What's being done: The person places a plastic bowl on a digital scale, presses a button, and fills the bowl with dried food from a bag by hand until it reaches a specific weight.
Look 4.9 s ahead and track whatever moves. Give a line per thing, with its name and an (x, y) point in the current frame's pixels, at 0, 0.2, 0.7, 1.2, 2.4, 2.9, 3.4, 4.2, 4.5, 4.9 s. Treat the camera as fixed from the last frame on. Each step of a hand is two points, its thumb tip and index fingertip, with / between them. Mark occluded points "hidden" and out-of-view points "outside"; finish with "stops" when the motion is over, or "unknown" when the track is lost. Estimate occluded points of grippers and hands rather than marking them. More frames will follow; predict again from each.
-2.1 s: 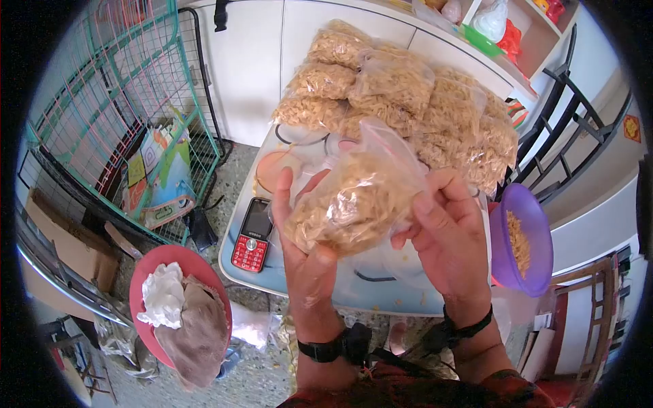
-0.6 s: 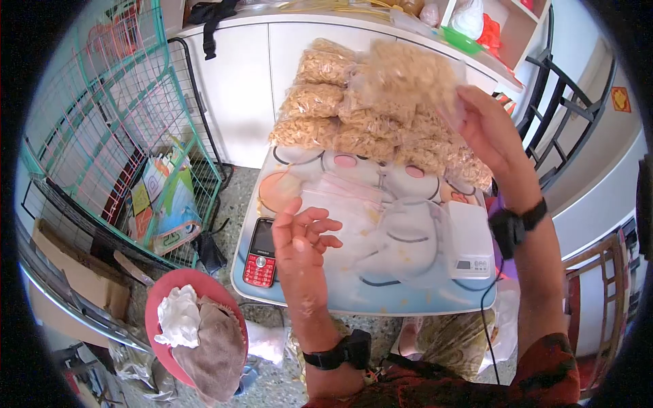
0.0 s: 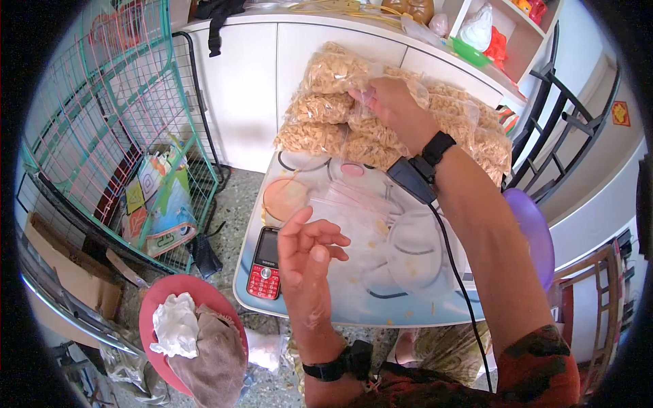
clear zip bag of dried food: (337, 73) (335, 79) (333, 81) (330, 81) (325, 83) (324, 85) (340, 84) stops
left hand: (323, 246)/(308, 210) (313, 245)/(300, 211) (314, 248)/(305, 216) (317, 246)/(309, 217) (310, 246)/(299, 217) (313, 244)/(302, 217) (322, 239)/(315, 217) (444, 280)/(441, 263) (547, 353)/(550, 337) unknown
right hand: (363, 82)/(364, 89) (353, 91)/(361, 96) (375, 86)/(370, 63) (355, 93)/(361, 72) (341, 106)/(337, 68) (345, 122)/(336, 90) (506, 187)/(495, 167) (476, 340)/(474, 341) (472, 340)/(474, 336) (471, 341)/(473, 337)

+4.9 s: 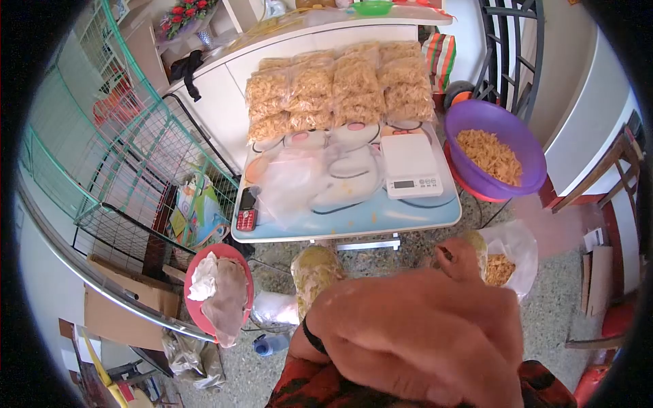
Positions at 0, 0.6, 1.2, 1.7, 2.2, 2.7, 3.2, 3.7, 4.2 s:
left hand: outside outside outside outside (409, 246)/(401, 246) (379, 252)/(375, 258) (379, 246)/(379, 250) (385, 253)/(382, 254) (379, 251)/(377, 257)

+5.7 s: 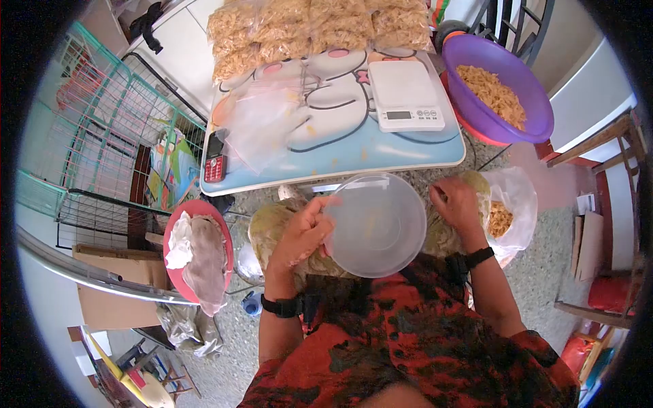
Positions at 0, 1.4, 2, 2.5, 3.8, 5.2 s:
clear plastic bowl: (373, 224) (347, 207) (351, 206) (345, 208) (361, 221) (396, 61)
left hand: (334, 222)/(339, 204) (313, 206)/(315, 197) (315, 208)/(316, 195) (312, 207)/(315, 196) (318, 201)/(326, 187) (367, 65)/(356, 60)
right hand: (434, 191)/(437, 187) (325, 219)/(307, 198) (341, 226)/(319, 196) (305, 167)/(301, 137) (445, 198)/(448, 196) (433, 202)/(436, 194)

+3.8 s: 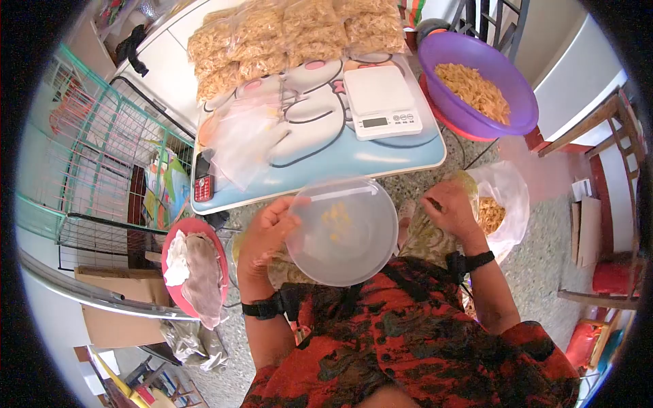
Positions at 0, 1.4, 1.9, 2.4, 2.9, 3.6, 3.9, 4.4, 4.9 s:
clear plastic bowl: (342, 231) (369, 68) (335, 61) (344, 62) (339, 68) (357, 74) (368, 79) stops
left hand: (298, 214)/(306, 200) (338, 76)/(329, 72) (323, 88)/(314, 86) (336, 88)/(323, 85) (323, 97)/(316, 93) (326, 89)/(318, 81) (336, 84)/(327, 79) (333, 82)/(327, 83) (317, 83)/(321, 86)
right hand: (428, 200)/(431, 197) (415, 205)/(417, 197) (431, 106)/(428, 93) (410, 101)/(412, 89) stops

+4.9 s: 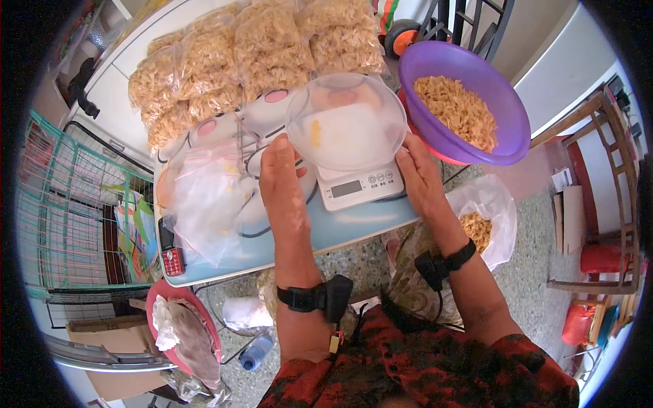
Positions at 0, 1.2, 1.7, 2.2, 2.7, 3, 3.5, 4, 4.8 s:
clear plastic bowl: (346, 122) (346, 122) (346, 122) (350, 119) (352, 120) (341, 118) (334, 114) stops
left hand: (280, 139)/(286, 137) (275, 143)/(288, 147) (281, 149)/(296, 142) (295, 141)/(298, 144) (306, 136)/(307, 154) (302, 137)/(307, 157) (295, 137)/(301, 159) (290, 142)/(295, 163) (289, 142)/(295, 164)
right hand: (401, 151)/(395, 130) (400, 151)/(395, 130) (400, 151)/(394, 128) (404, 149)/(396, 135) (410, 151)/(405, 146) (410, 164)/(408, 158) (394, 198)/(388, 182) (382, 207)/(381, 181) (379, 207)/(379, 181)

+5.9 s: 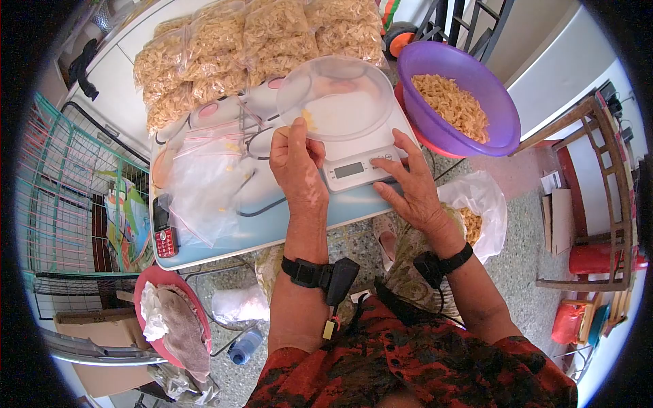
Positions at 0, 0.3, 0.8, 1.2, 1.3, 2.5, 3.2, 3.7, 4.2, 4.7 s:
right hand: (378, 186)/(379, 161) (386, 177)/(388, 154) (393, 171)/(386, 158) (388, 177)/(380, 160) (386, 178)/(380, 160) (385, 176)/(383, 154) (422, 149)/(412, 136) (421, 149)/(409, 140) stops

